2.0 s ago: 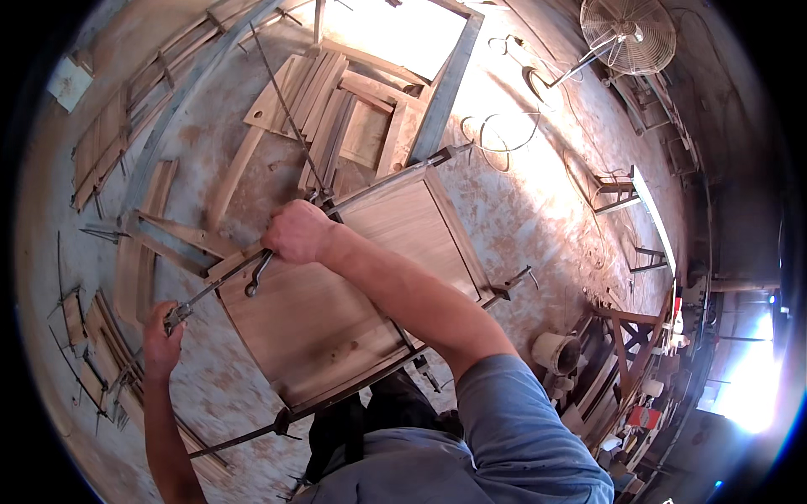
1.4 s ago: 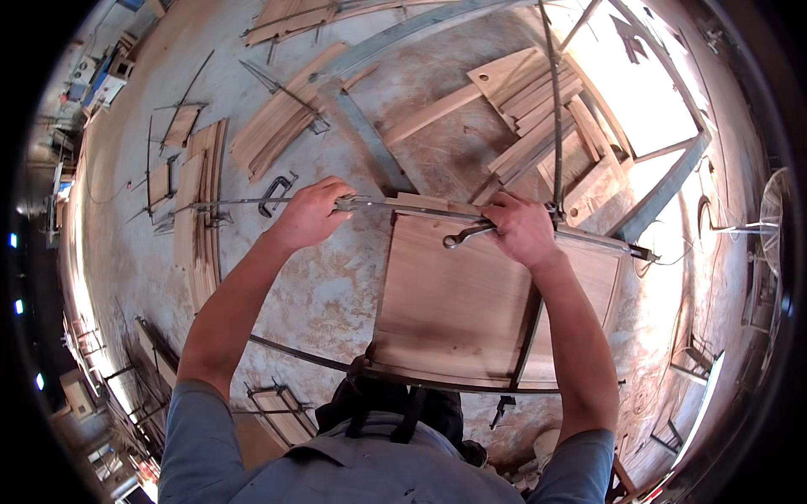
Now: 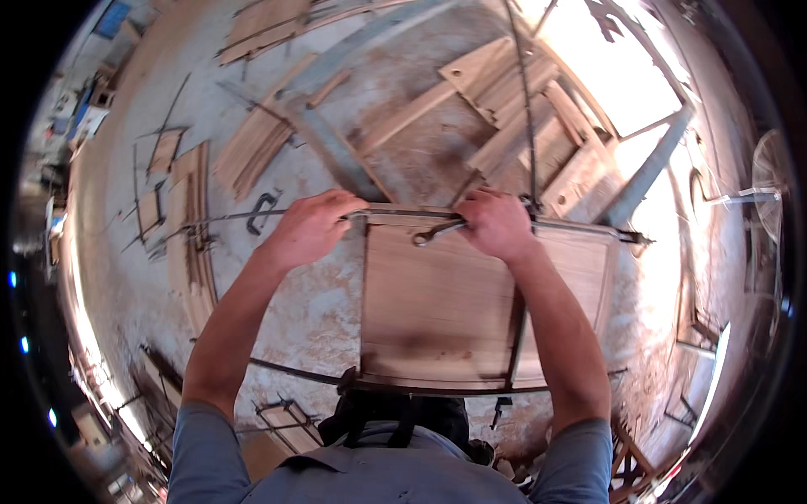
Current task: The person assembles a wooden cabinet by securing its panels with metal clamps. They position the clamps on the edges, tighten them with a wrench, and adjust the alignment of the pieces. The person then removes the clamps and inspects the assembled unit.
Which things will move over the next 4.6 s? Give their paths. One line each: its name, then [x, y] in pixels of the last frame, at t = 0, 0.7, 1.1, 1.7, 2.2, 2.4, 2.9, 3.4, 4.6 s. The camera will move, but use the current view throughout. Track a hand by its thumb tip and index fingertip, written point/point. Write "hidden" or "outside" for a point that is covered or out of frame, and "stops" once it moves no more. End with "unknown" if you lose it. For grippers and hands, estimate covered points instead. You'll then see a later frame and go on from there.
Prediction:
metal ring wrench: [459, 223] [459, 223] [457, 222] [447, 221] [429, 231] [400, 244] [392, 241] [376, 252] [654, 266]
long metal bar clamp: [410, 213] [413, 215] [413, 213] [436, 215] [396, 211] [399, 210] [402, 210] [411, 214] [524, 220]
left hand: [341, 224]/[357, 207] [354, 227]/[340, 202] [339, 232]/[332, 199] [318, 234]/[324, 200] [316, 221]/[315, 213] [319, 220]/[317, 214] [316, 222]/[308, 216] [316, 221]/[303, 219] [501, 221]/[504, 197]
right hand: [459, 225]/[468, 220] [458, 225]/[470, 219] [455, 224]/[468, 219] [457, 225]/[463, 218] [438, 241]/[446, 232] [407, 247]/[414, 242] [389, 244]/[396, 250] [371, 253]/[368, 267] [659, 246]/[647, 245]

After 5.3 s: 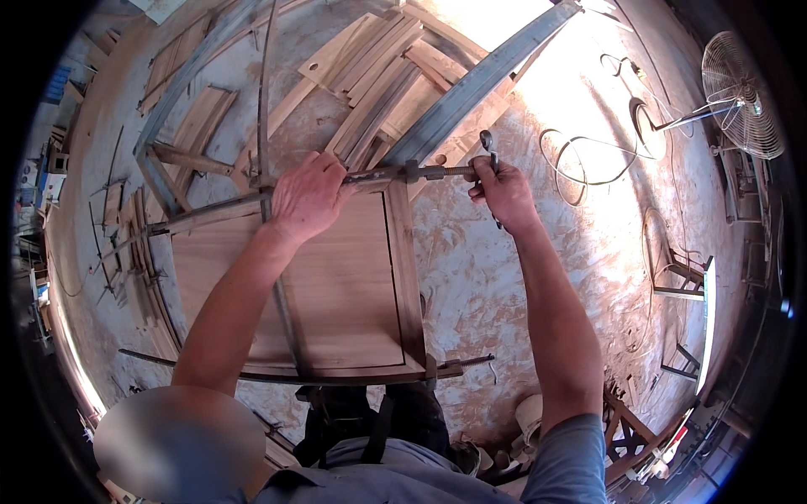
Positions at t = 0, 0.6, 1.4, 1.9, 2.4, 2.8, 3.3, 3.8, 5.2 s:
metal ring wrench: [493, 176] [498, 189] [511, 212] [498, 194] [500, 191] [509, 195] [507, 195] [513, 194] [499, 235]
long metal bar clamp: [258, 197] [252, 201] [254, 203] [254, 201] [256, 202] [253, 204] [230, 208] [258, 203] [261, 203]
left hand: [349, 189]/[337, 178] [347, 191]/[334, 185] [353, 203]/[342, 196] [355, 207]/[344, 197] [353, 209]/[342, 200] [356, 210]/[347, 205] [371, 205]/[357, 202] [362, 208]/[351, 203] unknown
right hand: [478, 159]/[470, 171] [483, 172]/[471, 169] [504, 177]/[489, 189] [484, 181]/[476, 177] [492, 180]/[487, 170] [496, 181]/[489, 180] [494, 174]/[490, 165] [497, 180]/[491, 171] [487, 193]/[484, 213]

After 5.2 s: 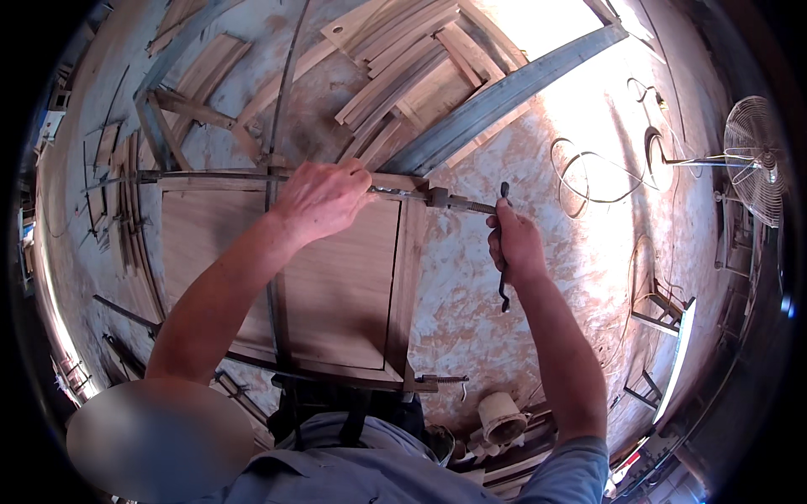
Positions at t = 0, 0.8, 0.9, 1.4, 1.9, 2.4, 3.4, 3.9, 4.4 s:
metal ring wrench: [503, 249] [517, 234] [528, 198] [554, 199] [542, 189] [480, 202] [501, 271] [501, 277] [526, 249]
right hand: [500, 205]/[492, 224] [499, 227]/[506, 225] [502, 202]/[507, 211] [547, 199]/[543, 200] [524, 202]/[518, 192] [456, 186]/[456, 198] [497, 270]/[488, 279] [480, 305]/[492, 298] [524, 248]/[518, 269]

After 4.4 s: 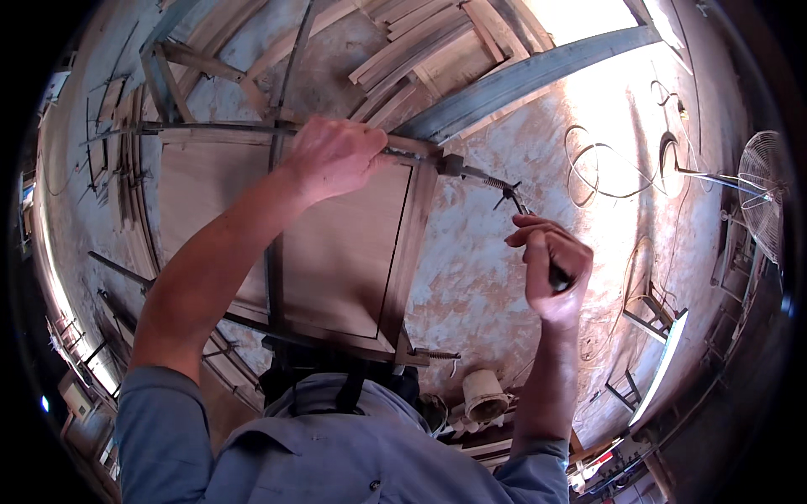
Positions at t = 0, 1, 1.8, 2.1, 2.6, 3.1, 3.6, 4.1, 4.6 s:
metal ring wrench: [537, 232] [551, 146] [478, 389] [412, 431] [462, 413] [464, 411] [490, 370] [526, 306] [492, 304]
long metal bar clamp: [258, 127] [264, 123] [264, 87] stops
long metal bar clamp: [258, 326] [258, 326] [258, 326] [258, 326] [261, 316] [263, 330] [264, 326] [264, 326] [261, 307]
left hand: [384, 162]/[366, 149] [391, 155]/[367, 143] [424, 379]/[437, 345] [386, 419]/[391, 411] [359, 344]/[366, 328] [356, 336]/[353, 329] [359, 340]/[356, 333] [353, 348]/[355, 333] [389, 360]/[399, 342]
right hand: [535, 230]/[526, 251] [553, 98]/[558, 123] [574, 394]/[522, 411] [471, 448]/[443, 443] [462, 421]/[456, 428] [465, 423]/[463, 429] [535, 338]/[515, 346] [598, 290]/[571, 293] [528, 290]/[514, 297]

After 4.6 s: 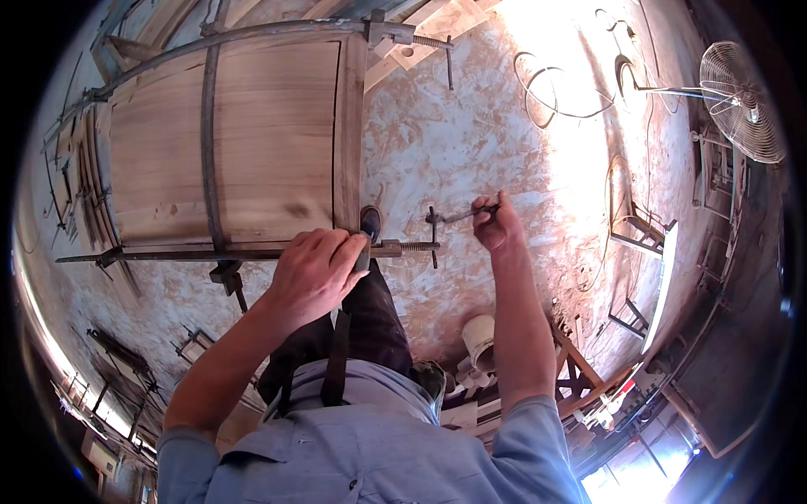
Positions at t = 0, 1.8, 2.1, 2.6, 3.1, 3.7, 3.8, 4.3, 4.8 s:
metal ring wrench: [468, 214] [459, 257] [564, 260] [218, 265] [168, 244] [176, 248] [178, 248] [160, 243] [167, 245]
long metal bar clamp: [214, 255] [244, 225] [214, 251] [214, 251] [214, 251] [193, 263] [197, 264] [192, 262] [177, 248]
left hand: [356, 274]/[360, 241] [369, 251]/[368, 227] [228, 280]/[215, 255] [171, 290]/[178, 285] [101, 253]/[99, 243] [134, 246]/[140, 239] [133, 244]/[140, 239] [136, 245]/[138, 245] [87, 218]/[91, 225]
right hand: [503, 192]/[489, 200] [462, 263]/[461, 274] [554, 259]/[532, 277] [272, 292]/[273, 322] [216, 277]/[220, 301] [222, 291]/[228, 312] [225, 289]/[229, 309] [206, 282]/[212, 301] [214, 281]/[215, 303]

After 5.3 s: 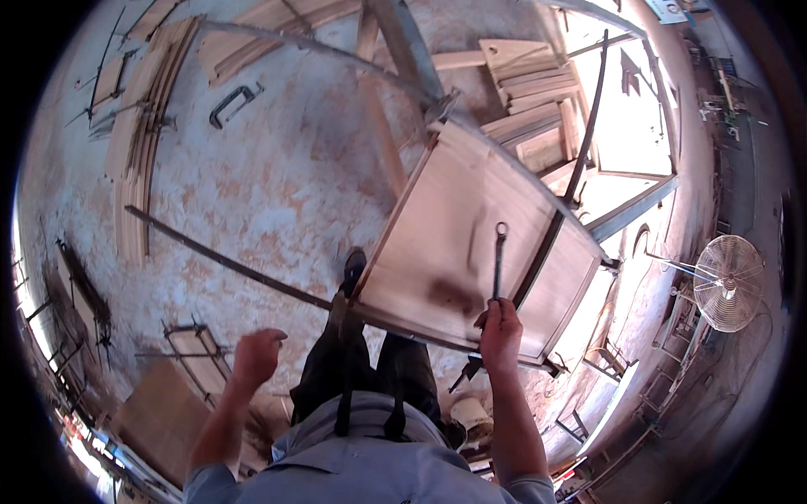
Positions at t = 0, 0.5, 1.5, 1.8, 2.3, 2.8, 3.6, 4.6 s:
metal ring wrench: [497, 277] [474, 251] [482, 274] stops
black-handled claw hammer: hidden hidden hidden hidden hidden hidden outside [285, 500]
left hand: [276, 341]/[280, 335] [267, 342]/[267, 335] [322, 369]/[313, 361] [350, 403]/[336, 404] [329, 412]/[325, 411] [326, 450]/[331, 444] [355, 503]/[358, 500] [335, 501]/[325, 494]
right hand: [491, 304]/[487, 304] [461, 292]/[478, 274] [500, 408]/[500, 401] [473, 414]/[469, 414] [471, 407]/[469, 405] [430, 384]/[437, 383] [367, 434]/[361, 430] [349, 498]/[338, 484]

